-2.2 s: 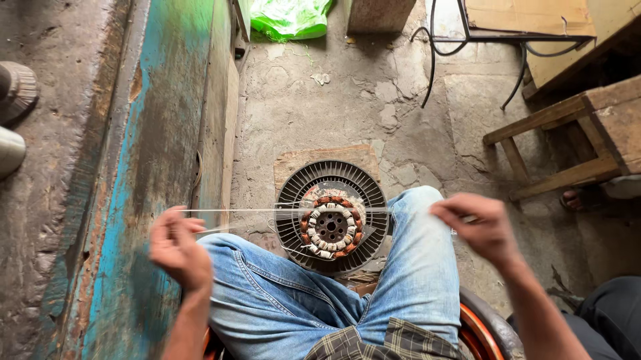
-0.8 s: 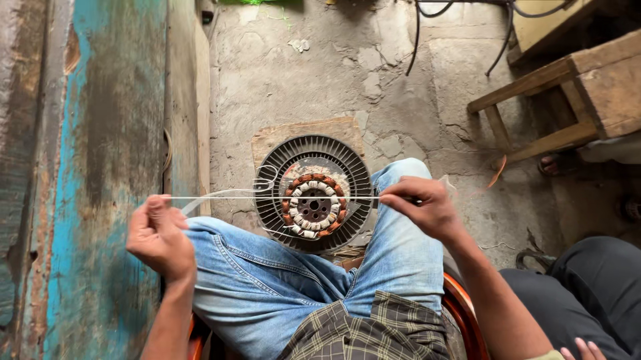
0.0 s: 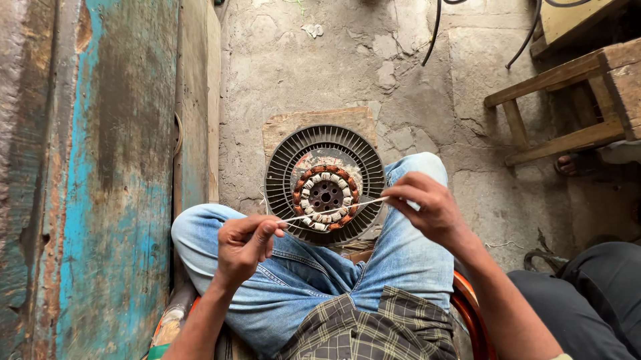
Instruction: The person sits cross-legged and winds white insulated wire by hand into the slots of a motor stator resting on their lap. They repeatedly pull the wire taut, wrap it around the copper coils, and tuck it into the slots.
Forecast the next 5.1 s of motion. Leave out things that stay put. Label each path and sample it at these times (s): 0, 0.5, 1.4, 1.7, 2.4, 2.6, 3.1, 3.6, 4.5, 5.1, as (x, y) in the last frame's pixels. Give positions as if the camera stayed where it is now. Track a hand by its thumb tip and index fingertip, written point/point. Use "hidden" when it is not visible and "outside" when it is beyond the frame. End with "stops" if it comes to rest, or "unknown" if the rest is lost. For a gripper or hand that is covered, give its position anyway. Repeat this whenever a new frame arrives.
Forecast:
white binding string: (333, 210) (366, 254) (334, 240) (334, 241) (332, 231) (332, 232) (332, 232) (332, 233) (334, 239) (335, 233)
left hand: (269, 226)/(281, 225) (357, 300)/(342, 294) (316, 241)/(316, 236) (321, 243)/(317, 240) (316, 239)/(312, 235) (317, 240)/(312, 236) (318, 241)/(313, 237) stops
right hand: (388, 201)/(385, 192) (403, 188)/(391, 185) (354, 242)/(354, 233) (356, 240)/(356, 237) (367, 220)/(369, 220) (368, 226)/(371, 226) (372, 223)/(375, 224) (371, 223)/(374, 227) (363, 239)/(371, 245) (377, 218)/(379, 221)

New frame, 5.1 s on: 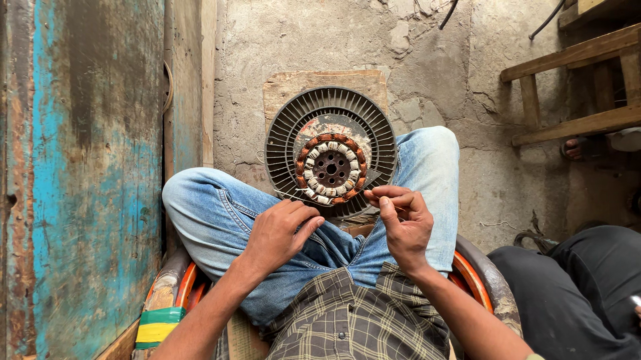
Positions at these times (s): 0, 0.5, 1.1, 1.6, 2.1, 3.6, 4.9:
white binding string: (339, 212) (337, 212) (336, 207) (336, 204) (329, 207) (314, 233) (365, 202)
left hand: (322, 222)/(315, 217) (322, 223)/(316, 218) (322, 222)/(315, 217) (321, 222)/(314, 217) (325, 221)/(331, 211) (340, 268)/(343, 273) (320, 213)/(321, 217)
right hand: (384, 200)/(385, 203) (383, 202)/(384, 206) (376, 178)/(380, 180) (358, 185)/(362, 182) (331, 195)/(334, 189) (368, 266)/(360, 252) (455, 203)/(446, 198)

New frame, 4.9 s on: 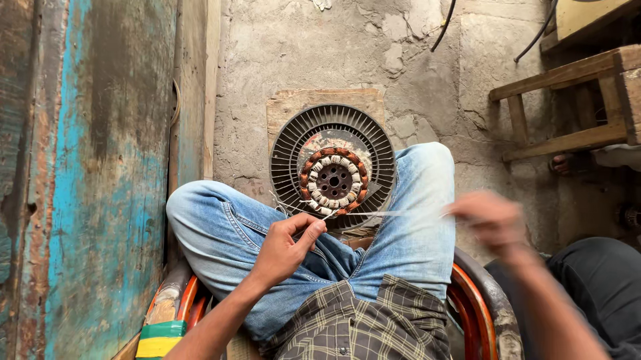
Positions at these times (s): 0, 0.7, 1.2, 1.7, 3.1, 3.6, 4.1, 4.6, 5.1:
white binding string: (366, 214) (355, 221) (396, 210) (401, 200) (384, 194) (407, 214) (386, 203) (376, 205) (383, 200)
left hand: (322, 226)/(323, 230) (327, 234)/(328, 237) (329, 232)/(330, 236) (326, 232)/(327, 234) (324, 227)/(326, 229) (327, 230)/(329, 232) (332, 243)/(334, 242) (325, 230)/(339, 235) (299, 205)/(288, 181)
right hand: (453, 214)/(443, 209) (371, 232)/(372, 226) (484, 183)/(481, 172) (461, 191)/(460, 184) (362, 219)/(367, 209) (529, 169)/(525, 155) (439, 197)/(440, 193) (410, 194)/(402, 184) (343, 231)/(336, 222)

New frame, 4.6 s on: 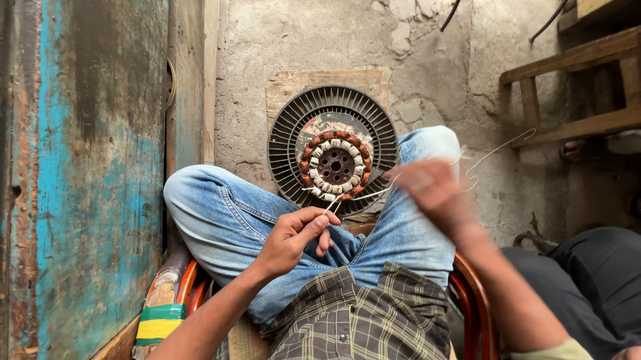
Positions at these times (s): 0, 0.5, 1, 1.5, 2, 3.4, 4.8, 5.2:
white binding string: (376, 194) (383, 189) (399, 175) (402, 174) (344, 252) (393, 294) (369, 219) (359, 187)
left hand: (322, 219)/(338, 224) (296, 193)/(285, 169) (322, 211)/(325, 190) (323, 206)/(333, 190) (323, 211)/(334, 192) (321, 208)/(329, 196) (338, 266)/(332, 264) (282, 229)/(281, 237)
right hand: (412, 183)/(403, 172) (342, 220)/(335, 211) (335, 185)/(337, 182) (335, 183)/(341, 169) (367, 276)/(358, 275) (330, 254)/(334, 254) (394, 203)/(385, 212) (434, 153)/(427, 158)

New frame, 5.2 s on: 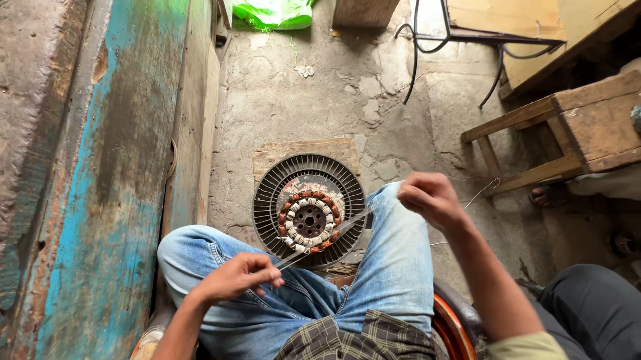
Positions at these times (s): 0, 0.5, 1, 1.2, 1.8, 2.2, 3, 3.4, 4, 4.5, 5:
white binding string: (340, 228) (367, 222) (300, 182) (330, 198) (332, 210) (296, 126) (280, 171) (315, 259) (315, 226) (283, 194) (304, 217)
left hand: (274, 272)/(274, 280) (252, 232)/(240, 213) (191, 210)/(199, 207) (210, 207)/(191, 190) (303, 212)/(315, 212) (184, 114)/(165, 85) (147, 169)/(121, 157) (298, 266)/(308, 254) (320, 289)/(317, 248) (245, 228)/(208, 209) (220, 232)/(227, 223)
right hand: (400, 194)/(396, 198) (288, 237)/(290, 234) (404, 153)/(398, 157) (423, 144)/(418, 142) (349, 211)/(359, 209) (435, 170)/(431, 164) (410, 186)/(408, 183) (326, 264)/(328, 257) (315, 272)/(316, 263) (365, 219)/(363, 215) (396, 216)/(396, 212)

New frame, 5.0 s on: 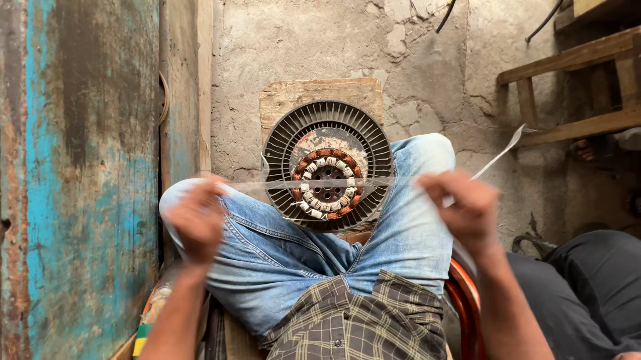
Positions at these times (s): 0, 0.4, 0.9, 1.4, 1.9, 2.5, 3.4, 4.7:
white binding string: (316, 183) (321, 236) (281, 166) (308, 194) (327, 255) (351, 232) (335, 229) (335, 212)
left hand: (219, 195)/(227, 185) (325, 268)/(313, 221) (183, 172)/(164, 159) (231, 196)/(242, 191) (339, 264)/(340, 241) (321, 272)/(318, 273) (331, 238)/(331, 224) (317, 219)/(311, 218)
right hand: (422, 186)/(423, 182) (338, 254)/(335, 250) (412, 179)/(412, 173) (386, 212)/(385, 206) (342, 261)/(341, 257) (392, 190)/(389, 179) (349, 239)/(345, 231) (361, 207)/(369, 207)

